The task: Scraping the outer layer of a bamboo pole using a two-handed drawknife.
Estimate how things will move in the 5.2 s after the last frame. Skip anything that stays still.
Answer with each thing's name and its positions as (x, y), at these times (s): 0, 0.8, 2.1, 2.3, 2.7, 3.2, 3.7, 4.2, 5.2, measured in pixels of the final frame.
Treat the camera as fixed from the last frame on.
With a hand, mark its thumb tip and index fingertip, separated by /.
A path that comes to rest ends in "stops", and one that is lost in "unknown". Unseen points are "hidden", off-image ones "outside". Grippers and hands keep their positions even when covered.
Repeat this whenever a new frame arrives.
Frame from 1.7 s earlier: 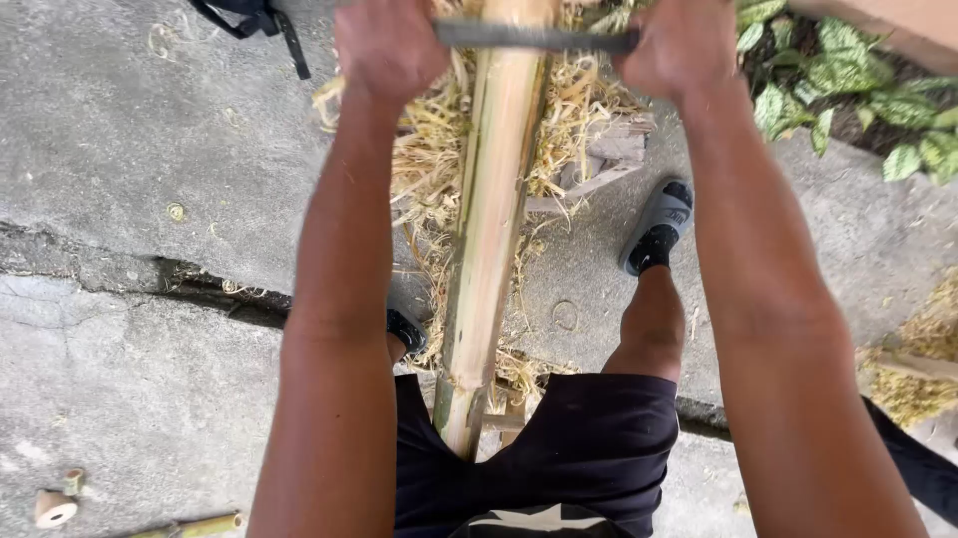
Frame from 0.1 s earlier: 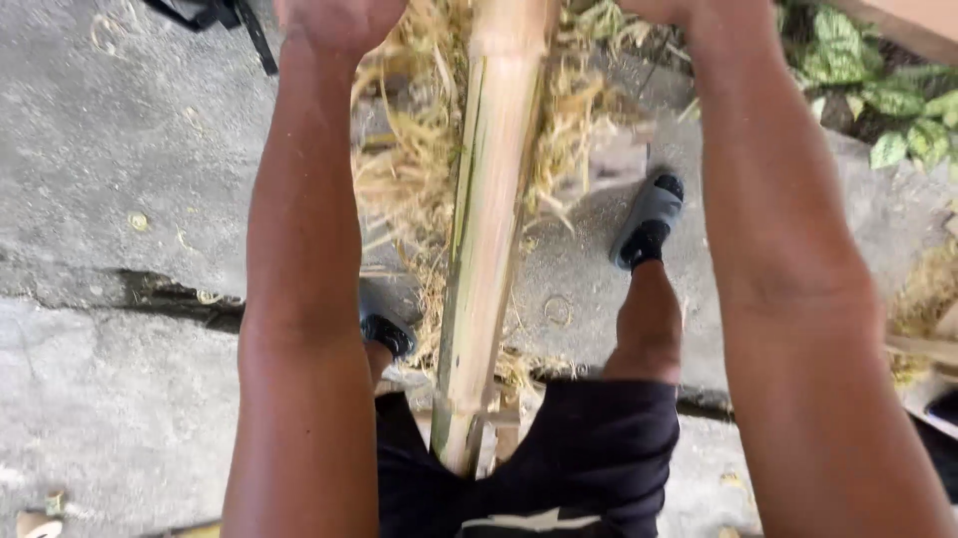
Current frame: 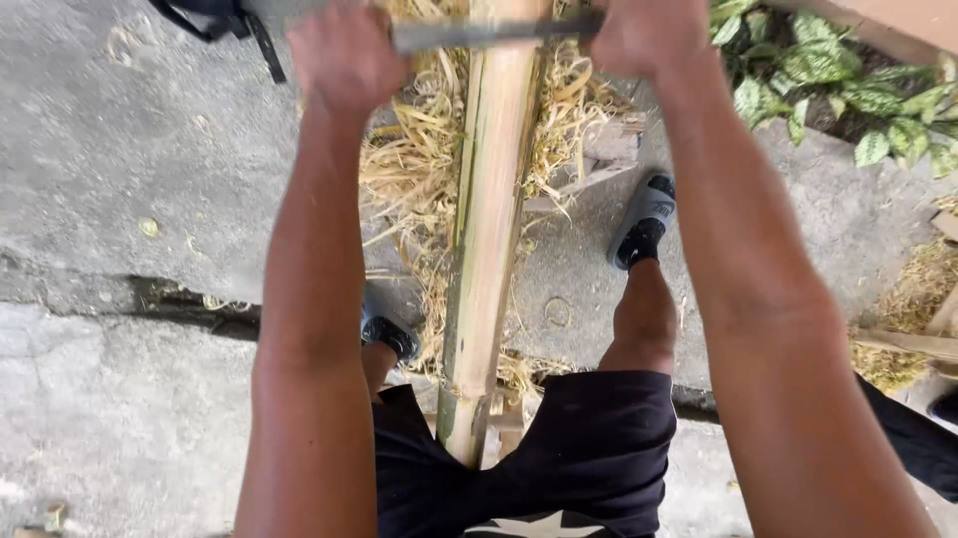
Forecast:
two-handed metal drawknife: (498, 31) (467, 298) (478, 11) outside outside outside outside (480, 137) (502, 181)
left hand: (393, 61)/(375, 75) (387, 305)/(383, 298) unknown
right hand: (590, 66)/(606, 61) (531, 300)/(542, 295) unknown

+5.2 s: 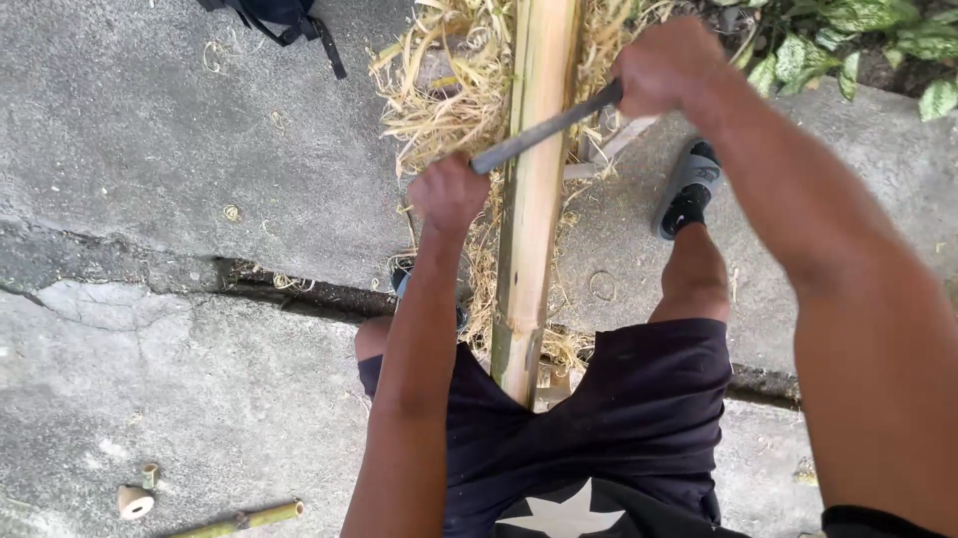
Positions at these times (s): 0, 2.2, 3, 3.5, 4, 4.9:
two-handed metal drawknife: (545, 130) (512, 119) (539, 69) (532, 48) (526, 28) (532, 234)
left hand: (468, 167)/(466, 169) (448, 168)/(443, 178) (463, 95)/(453, 105) unknown
right hand: (637, 103)/(640, 98) (577, 81)/(582, 77) (611, 69)/(621, 54) unknown

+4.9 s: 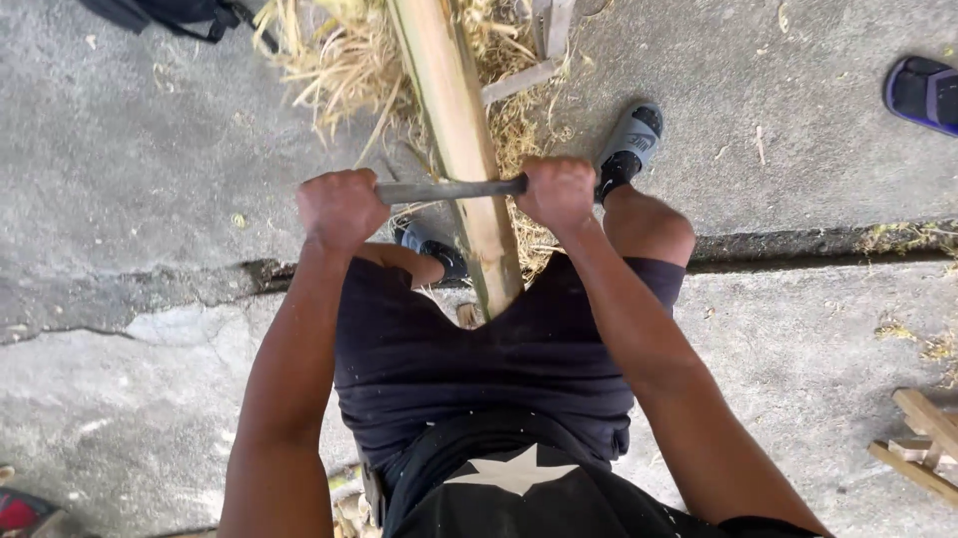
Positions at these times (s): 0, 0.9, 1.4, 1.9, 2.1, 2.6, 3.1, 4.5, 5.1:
two-handed metal drawknife: (452, 190) (491, 180) (467, 231) (485, 184) (492, 194) (479, 216) (469, 218) (473, 219) (479, 192)
left hand: (370, 196)/(370, 192) (412, 156)/(410, 155) (392, 224)/(389, 222) (408, 189)/(394, 190) (423, 176)/(404, 175) (403, 201)/(398, 206) (397, 210)/(392, 211) (415, 206)/(402, 203) (412, 179)/(404, 181)
right hand: (521, 178)/(533, 187) (531, 196)/(538, 195) (522, 234)/(531, 235) (533, 196)/(540, 199) (532, 205)/(543, 205) (527, 216)/(529, 216) (520, 229)/(528, 224) (523, 216)/(529, 214) (524, 204)/(532, 203)

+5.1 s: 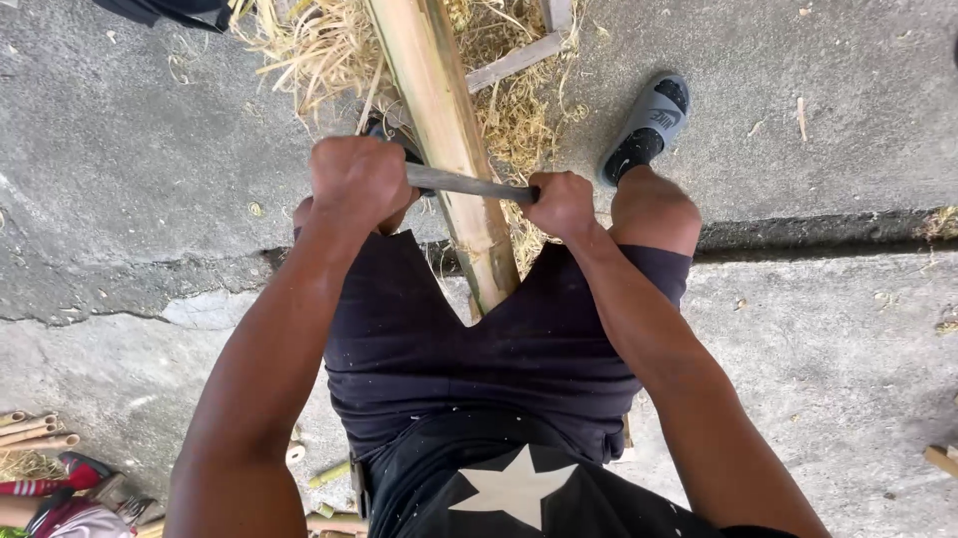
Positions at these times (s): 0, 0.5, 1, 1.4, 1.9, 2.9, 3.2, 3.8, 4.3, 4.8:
two-handed metal drawknife: (470, 184) (481, 138) (473, 140) (471, 144) (468, 151) (446, 170) (457, 207) (453, 142) (456, 152) (461, 200)
left hand: (393, 173)/(388, 176) (397, 117)/(385, 122) (387, 118)/(381, 118) (387, 127)/(371, 130) (387, 136)/(378, 139) (374, 192)/(366, 191) (381, 212)/(373, 210) (374, 159)/(361, 172) (367, 151)/(358, 164) (383, 208)/(378, 206)
right hand: (523, 193)/(531, 193) (527, 158)/(538, 165) (526, 164)/(534, 168) (524, 164)/(533, 170) (525, 165)/(532, 171) (515, 162)/(521, 163) (520, 172)/(522, 169) (521, 110)/(533, 128) (533, 120)/(538, 131) (524, 171)/(536, 182)

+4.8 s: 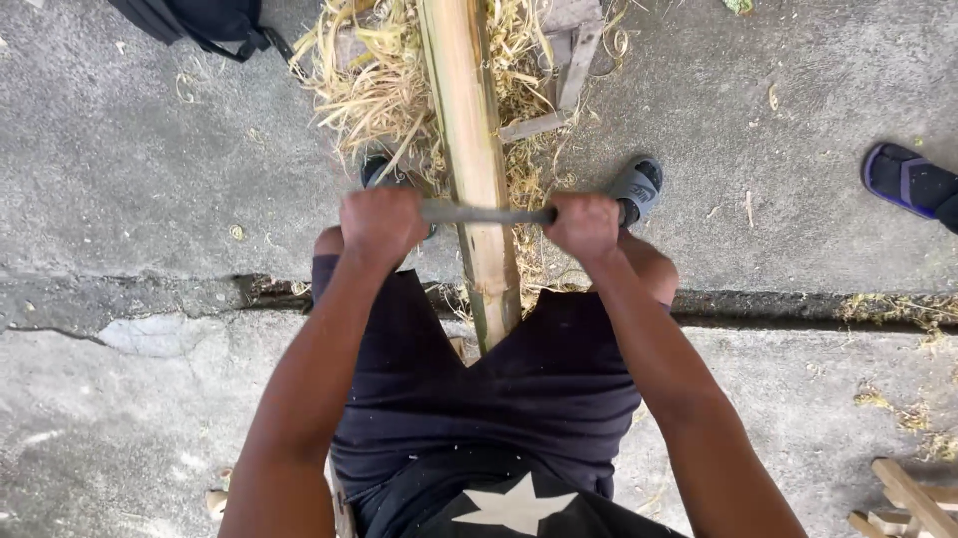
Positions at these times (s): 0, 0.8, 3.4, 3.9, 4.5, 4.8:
two-handed metal drawknife: (488, 215) hidden (482, 25) (492, 246) (484, 171) (480, 122)
left hand: (413, 212)/(407, 209) (397, 18)/(382, 23) (401, 3)/(387, 26) (420, 240)/(417, 239) (389, 32)/(377, 33) (393, 125)/(383, 137)
right hand: (549, 197)/(558, 208) (564, 7)/(581, 1) (569, 6)/(592, 19) (555, 235)/(564, 237) outside (559, 99)/(573, 112)

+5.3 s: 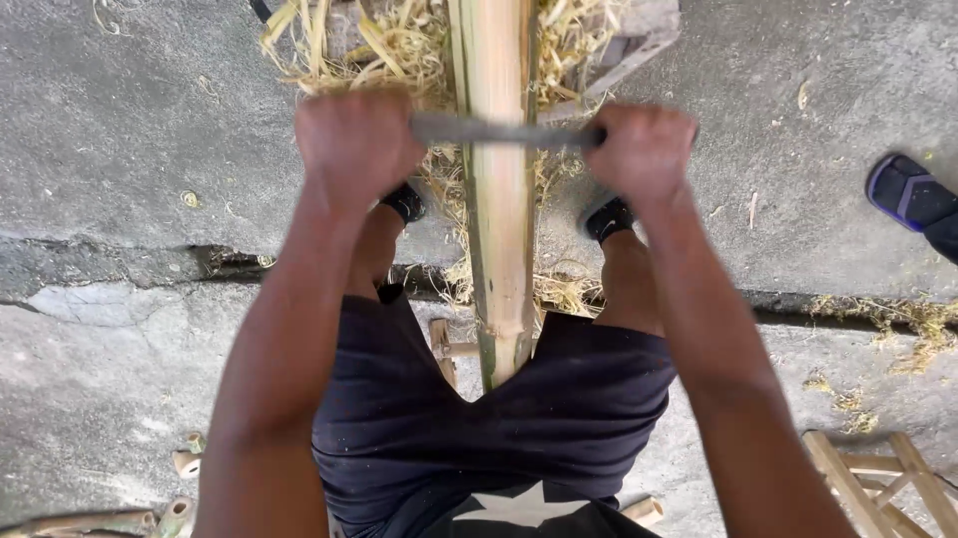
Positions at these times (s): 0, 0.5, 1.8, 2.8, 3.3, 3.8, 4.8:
two-handed metal drawknife: (506, 133) (503, 21) (490, 79) (512, 36) (507, 311) (501, 201) (514, 328)
left hand: (402, 120)/(380, 140) (371, 39)/(366, 38) (369, 79)/(365, 103) unknown
right hand: (604, 112)/(609, 134) (592, 49)/(612, 43) (593, 55)/(619, 64) (594, 63)/(620, 47) (574, 311)/(580, 307) (577, 206)/(584, 204) (583, 327)/(588, 320)

